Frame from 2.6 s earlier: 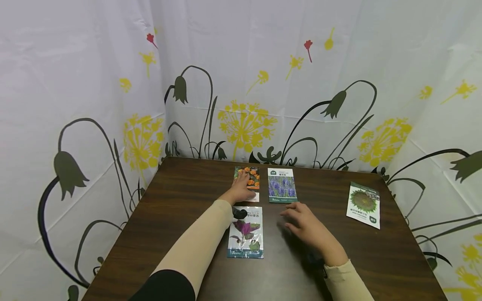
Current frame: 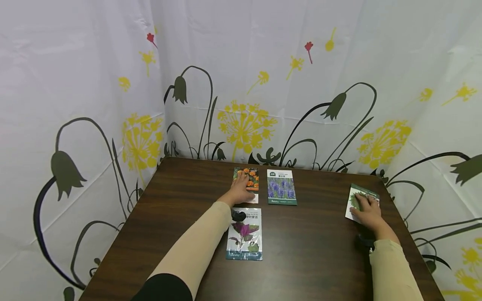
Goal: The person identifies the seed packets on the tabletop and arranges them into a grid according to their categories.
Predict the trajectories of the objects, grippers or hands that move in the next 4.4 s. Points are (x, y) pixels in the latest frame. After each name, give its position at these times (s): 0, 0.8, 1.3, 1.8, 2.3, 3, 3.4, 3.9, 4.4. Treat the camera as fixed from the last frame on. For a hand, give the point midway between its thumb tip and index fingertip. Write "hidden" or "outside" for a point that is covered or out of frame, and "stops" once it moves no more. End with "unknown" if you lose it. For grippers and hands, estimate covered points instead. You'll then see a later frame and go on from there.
green sunflower seed packet: (363, 206) (360, 208) (357, 211) (352, 215) (349, 219) (331, 233) (319, 239) (305, 245) (291, 246)
right hand: (342, 199) (341, 203) (337, 206) (332, 211) (328, 215) (307, 227) (295, 235) (285, 241) (270, 243)

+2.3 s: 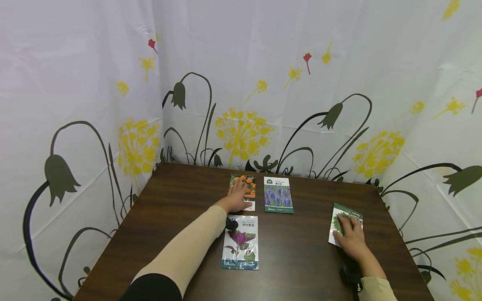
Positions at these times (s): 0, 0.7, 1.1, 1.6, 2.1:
green sunflower seed packet: (346, 227) (328, 242) (316, 248) (302, 253) (288, 254)
right hand: (325, 222) (304, 235) (292, 243) (282, 249) (267, 251)

